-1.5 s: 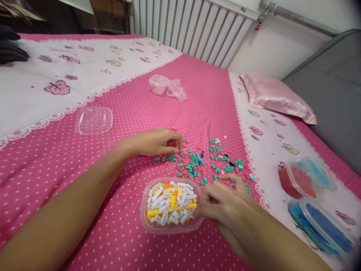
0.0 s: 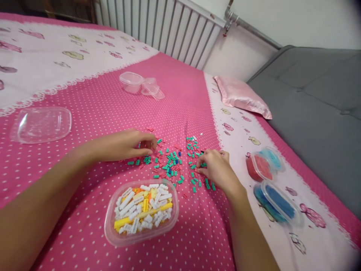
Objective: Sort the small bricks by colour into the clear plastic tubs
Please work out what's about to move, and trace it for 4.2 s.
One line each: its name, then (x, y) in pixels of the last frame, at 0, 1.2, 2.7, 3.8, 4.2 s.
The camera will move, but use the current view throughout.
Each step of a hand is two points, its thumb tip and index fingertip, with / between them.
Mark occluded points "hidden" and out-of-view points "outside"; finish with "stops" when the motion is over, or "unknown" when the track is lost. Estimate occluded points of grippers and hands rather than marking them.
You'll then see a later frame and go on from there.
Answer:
small white brick: (199, 167) (164, 212) hidden hidden hidden
right hand: (198, 169)/(198, 169) (172, 212)/(164, 233) (181, 189)/(160, 186) (226, 157)/(220, 152) (228, 167)/(223, 163)

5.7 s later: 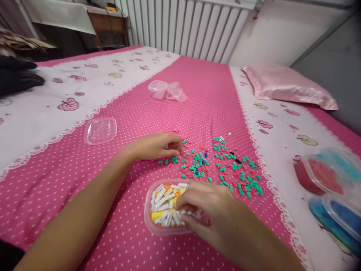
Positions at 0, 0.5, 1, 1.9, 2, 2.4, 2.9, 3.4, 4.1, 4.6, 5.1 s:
small white brick: (222, 139) (222, 139) (222, 139) (222, 133) (218, 137) (213, 138) (186, 176) hidden hidden hidden hidden
left hand: (180, 154)/(179, 154) (178, 154)/(180, 154) (178, 151)/(179, 153) (169, 134)/(168, 136) (147, 109)/(147, 110) (148, 115)/(149, 117) (152, 118)/(152, 120) (153, 120)/(154, 122) (159, 122)/(158, 123) stops
right hand: (185, 213)/(180, 216) (195, 209)/(184, 209) (247, 139)/(239, 134) (225, 133)/(222, 133) (221, 137)/(220, 137) (213, 140)/(213, 139) (181, 180)/(179, 181) (194, 164)/(186, 167) (234, 133)/(229, 128) (222, 138)/(223, 138) (168, 199)/(170, 179)

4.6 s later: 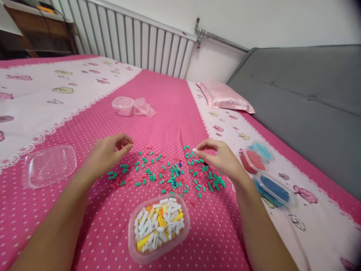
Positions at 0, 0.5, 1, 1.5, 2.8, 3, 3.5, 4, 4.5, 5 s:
large clear plastic lid: (50, 166) (50, 166) (50, 166) (50, 166) (50, 166) (50, 166) (50, 166) (51, 162) (52, 158) (70, 145)
left hand: (133, 146)/(132, 146) (135, 147)/(133, 146) (133, 147)/(132, 147) (131, 148)/(131, 148) (132, 149)/(133, 149) (133, 149)/(133, 150) (132, 149)/(132, 150) (91, 139)/(87, 139) (88, 154)/(68, 152) (69, 133)/(63, 117)
right hand: (192, 153)/(193, 153) (156, 227)/(154, 205) outside/(147, 208) (171, 259)/(155, 222) (160, 198)/(161, 198) (163, 216)/(163, 209) (160, 220)/(156, 222) (173, 193)/(170, 199) (199, 158)/(195, 163) (216, 148)/(210, 152)

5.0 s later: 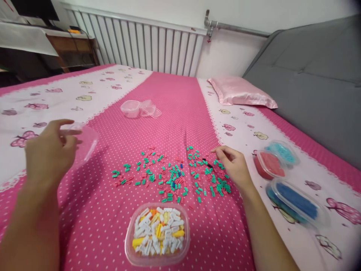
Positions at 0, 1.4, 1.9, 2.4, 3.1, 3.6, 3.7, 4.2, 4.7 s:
clear tub of white and yellow bricks: (158, 234) (159, 243) (161, 243) (157, 252) (160, 246) (166, 234) (189, 199) (245, 158) (252, 163)
large clear plastic lid: (78, 147) (159, 239) (160, 239) (156, 248) (159, 242) (167, 231) (191, 196) (245, 155) (254, 161)
left hand: (78, 136)/(74, 123) (145, 233)/(137, 223) (144, 235)/(135, 222) (144, 244)/(136, 230) (143, 248)/(137, 228) (140, 228)/(143, 211) (146, 204)/(149, 197) (149, 162)/(147, 169) (150, 116)/(151, 103)
right hand: (217, 150)/(212, 153) (180, 214)/(171, 212) (181, 214)/(173, 215) outside/(144, 217) outside/(144, 214) (174, 262)/(152, 202) (194, 231)/(179, 177) (237, 154)/(247, 148) (225, 150)/(229, 139)

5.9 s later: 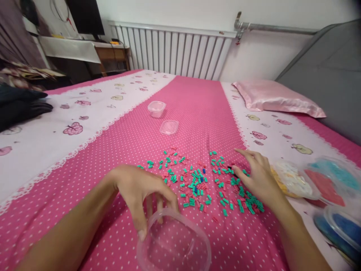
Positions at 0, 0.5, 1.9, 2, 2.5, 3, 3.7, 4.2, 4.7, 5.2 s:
small black bricks: (232, 171) hidden (232, 166) (232, 167) (228, 165) (232, 159) (202, 181) (166, 208) stops
left hand: (148, 252)/(182, 227) (166, 161)/(166, 159) (181, 169)/(181, 173) (180, 169)/(181, 171) (180, 167)/(179, 166) (179, 167)/(178, 167) (176, 165)/(177, 166) (171, 171)/(173, 171) (171, 174)/(172, 175) (171, 174)/(173, 175)
right hand: (235, 163)/(235, 150) (221, 156)/(215, 148) (239, 170)/(234, 167) (238, 175)/(234, 170) (232, 165)/(227, 163) (234, 159)/(231, 157) (159, 233)/(156, 243) (208, 170)/(202, 169) (208, 171)/(205, 169) (209, 181)/(203, 179)

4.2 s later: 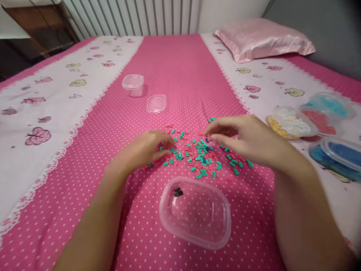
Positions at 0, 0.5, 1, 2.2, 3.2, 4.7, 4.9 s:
small dark blue bricks: (207, 139) (207, 138) (205, 146) (209, 145) (205, 157) (180, 194) (180, 194)
right hand: (213, 138)/(205, 139) (209, 140)/(206, 138) (212, 149)/(207, 148) (216, 146)/(204, 146) (210, 158)/(204, 159) (186, 181)/(184, 190) (205, 140)/(199, 144)

